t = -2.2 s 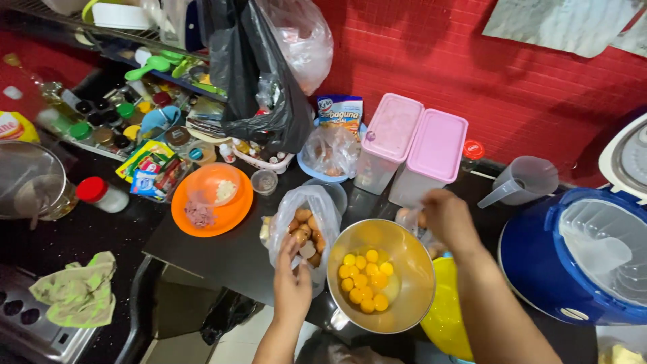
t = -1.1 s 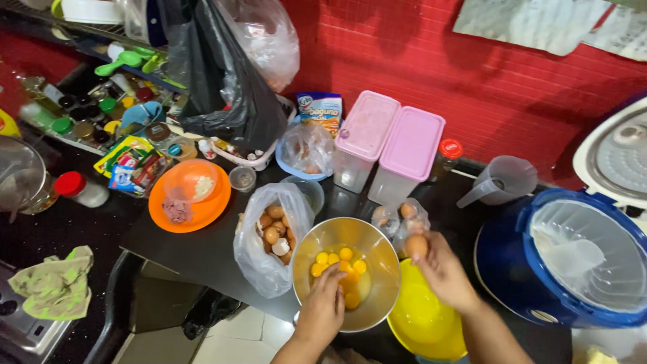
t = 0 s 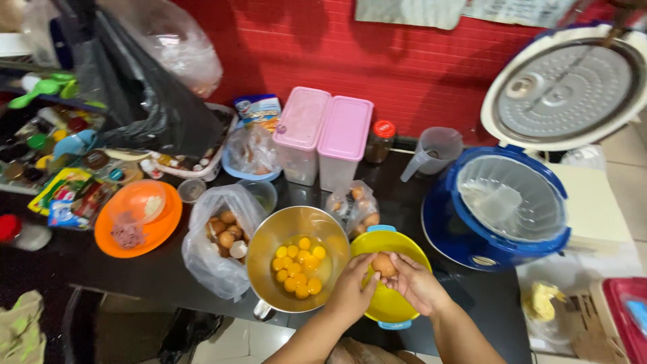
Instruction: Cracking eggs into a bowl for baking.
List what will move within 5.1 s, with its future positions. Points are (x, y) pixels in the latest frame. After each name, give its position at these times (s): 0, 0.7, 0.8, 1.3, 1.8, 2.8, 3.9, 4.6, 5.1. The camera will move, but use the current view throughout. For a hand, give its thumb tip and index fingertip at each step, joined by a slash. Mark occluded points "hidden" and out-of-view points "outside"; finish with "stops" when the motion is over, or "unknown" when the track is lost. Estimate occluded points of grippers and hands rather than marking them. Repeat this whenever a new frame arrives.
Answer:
brown egg: (383, 265) (395, 276) (395, 276) (394, 267) (387, 265) (392, 279) (388, 273) (392, 275) (410, 267)
left hand: (376, 276)/(374, 255) (399, 282)/(395, 266) (395, 280)/(392, 266) (382, 271)/(388, 259) (380, 270)/(384, 253) (387, 283)/(387, 263) (378, 268)/(382, 262) (389, 278)/(387, 262) (369, 291)/(375, 272)
right hand: (395, 255)/(381, 255) (403, 283)/(395, 276) (404, 281)/(393, 275) (410, 266)/(401, 256) (409, 282)/(404, 262) (393, 289)/(392, 270) (410, 286)/(403, 262) (392, 287)/(391, 268) (412, 277)/(411, 257)

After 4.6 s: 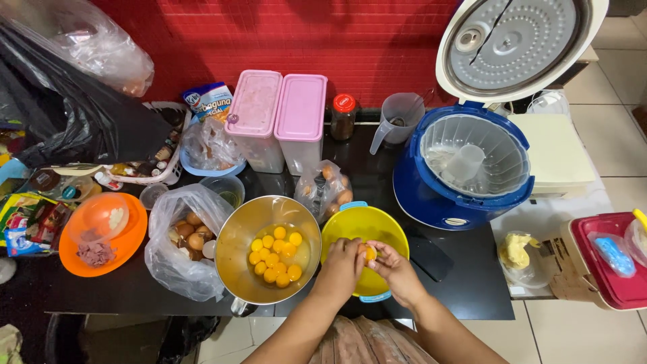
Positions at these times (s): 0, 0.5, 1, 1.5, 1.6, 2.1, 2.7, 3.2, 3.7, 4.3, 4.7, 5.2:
brown egg: (367, 252) (384, 241) (371, 251) (359, 249) (359, 248) (301, 240) (310, 235) (198, 231) hidden hidden hidden hidden
brown egg: hidden hidden hidden hidden hidden hidden hidden hidden hidden hidden (329, 193) (321, 233)
left hand: (363, 255)/(359, 240) (348, 270)/(352, 251) (359, 251)/(361, 243) (349, 244)/(355, 238) (349, 244)/(357, 240) (284, 235)/(297, 230) (236, 246)/(226, 235) (193, 254)/(183, 236) (223, 270)/(223, 254) (255, 269)/(259, 255) (272, 265)/(275, 253) (290, 265)/(292, 252)
right hand: (370, 263)/(367, 244) (386, 250)/(383, 230) (376, 261)/(373, 237) (386, 260)/(371, 244) (387, 262)/(369, 247) (383, 257)/(379, 236) (318, 241)/(312, 220) (236, 223)/(219, 207) (332, 189)/(328, 188) (321, 185)/(318, 171) (333, 193)/(323, 183) (320, 249)/(313, 219)

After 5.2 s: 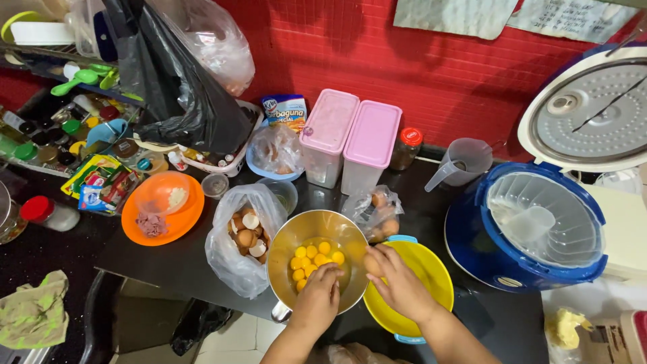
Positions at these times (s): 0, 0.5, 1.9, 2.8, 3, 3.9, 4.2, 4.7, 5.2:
brown egg: (374, 262) (386, 262) (411, 292) (400, 277) (402, 276) (402, 287) (407, 285) (421, 282) (406, 286)
left hand: (336, 285)/(340, 273) (349, 284)/(354, 272) (409, 297)/(403, 287) (389, 277)/(399, 269) (392, 277)/(400, 266) (395, 290)/(396, 272) (399, 295)/(403, 271) (389, 299)/(394, 277) (394, 282)/(396, 276)
right hand: (369, 277)/(369, 246) (393, 261)/(383, 249) (417, 298)/(403, 283) (433, 299)/(430, 279) (428, 308)/(421, 283) (405, 301)/(409, 279) (409, 298)/(412, 277) (423, 296)/(426, 274) (415, 304)/(420, 279)

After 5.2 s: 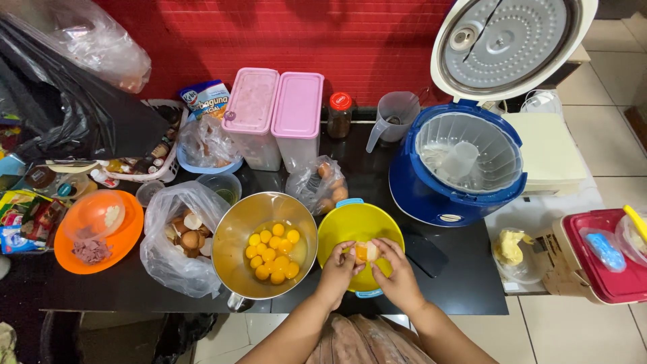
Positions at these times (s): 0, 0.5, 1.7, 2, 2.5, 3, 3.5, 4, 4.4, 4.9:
brown egg: (364, 252) (357, 251) (379, 240) (382, 236) (365, 246) (351, 243) (358, 247) (372, 240) (378, 237) (369, 243)
left hand: (353, 250)/(356, 244) (352, 245)/(354, 240) (353, 259)/(354, 245) (349, 248)/(346, 231) (351, 243)/(356, 240) (343, 236)/(347, 236) (355, 247)/(347, 236) (339, 246)/(340, 231) (359, 251)/(357, 234) (361, 254)/(361, 249)
right hand: (374, 266)/(374, 241) (384, 263)/(375, 238) (383, 252)/(382, 229) (387, 248)/(385, 224) (370, 259)/(372, 234) (379, 256)/(377, 228) (364, 259)/(362, 236) (377, 250)/(373, 228) (385, 249)/(381, 224) (378, 257)/(374, 233)

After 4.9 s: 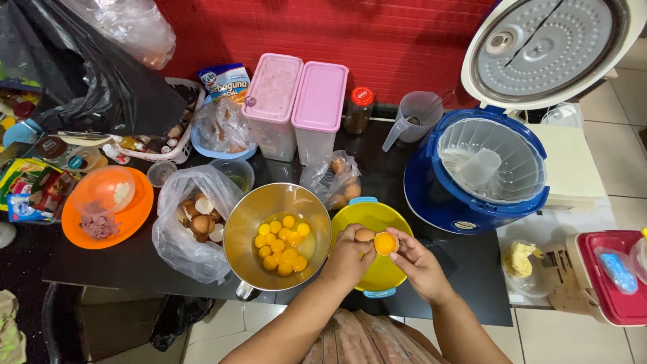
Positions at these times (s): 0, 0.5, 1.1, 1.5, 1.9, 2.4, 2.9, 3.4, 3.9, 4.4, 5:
brown egg: (382, 242) (395, 239) (313, 242) (215, 223) (215, 225) hidden hidden hidden hidden hidden hidden
brown egg: hidden hidden hidden hidden hidden hidden hidden hidden hidden (350, 219) (338, 236)
small clear plastic bag of eggs: (332, 178) (332, 178) (332, 178) (332, 178) (332, 178) (344, 181) (349, 174) (351, 175) (364, 185) (358, 184) (358, 184)
left hand: (374, 252)/(374, 247) (355, 265)/(359, 252) (269, 241)/(263, 223) (224, 224)/(207, 219) (214, 234)/(196, 209) (215, 236)/(212, 220) (253, 246)/(250, 230) (273, 245)/(272, 231) (297, 248)/(297, 235) (299, 248)/(300, 237) (300, 252)/(300, 239)
right hand: (392, 257)/(388, 232) (402, 251)/(398, 226) (322, 253)/(307, 232) (287, 233)/(281, 222) (227, 208)/(212, 189) (355, 180)/(350, 178) (319, 180)/(322, 173) (338, 190)/(339, 183) (370, 190)/(370, 192) (345, 233)/(345, 208) (331, 251)/(332, 224)

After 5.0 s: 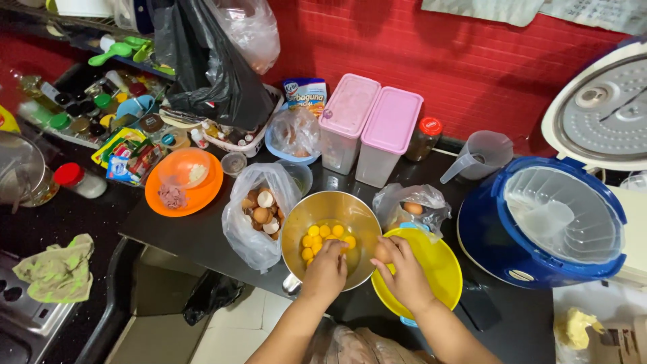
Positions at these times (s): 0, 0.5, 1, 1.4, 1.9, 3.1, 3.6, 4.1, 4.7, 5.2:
brown egg: (384, 251) (400, 258) (416, 268) (421, 275) (420, 275) (439, 269) (424, 270) (425, 270) (412, 269) (411, 267)
left hand: (344, 257)/(346, 245) (377, 260)/(383, 247) (417, 272)/(412, 258) (419, 283)/(412, 281) (412, 274)/(413, 268) (413, 269)/(418, 251) (408, 273)/(413, 259) (409, 272)/(418, 264) (403, 269)/(412, 262) (401, 265)/(409, 256)
right hand: (374, 263)/(381, 238) (413, 245)/(393, 253) (420, 272)/(415, 263) (422, 285)/(418, 273) (428, 281)/(416, 269) (450, 278)/(442, 258) (438, 280)/(432, 262) (450, 277)/(446, 258) (441, 284)/(441, 264) (427, 290)/(428, 278)

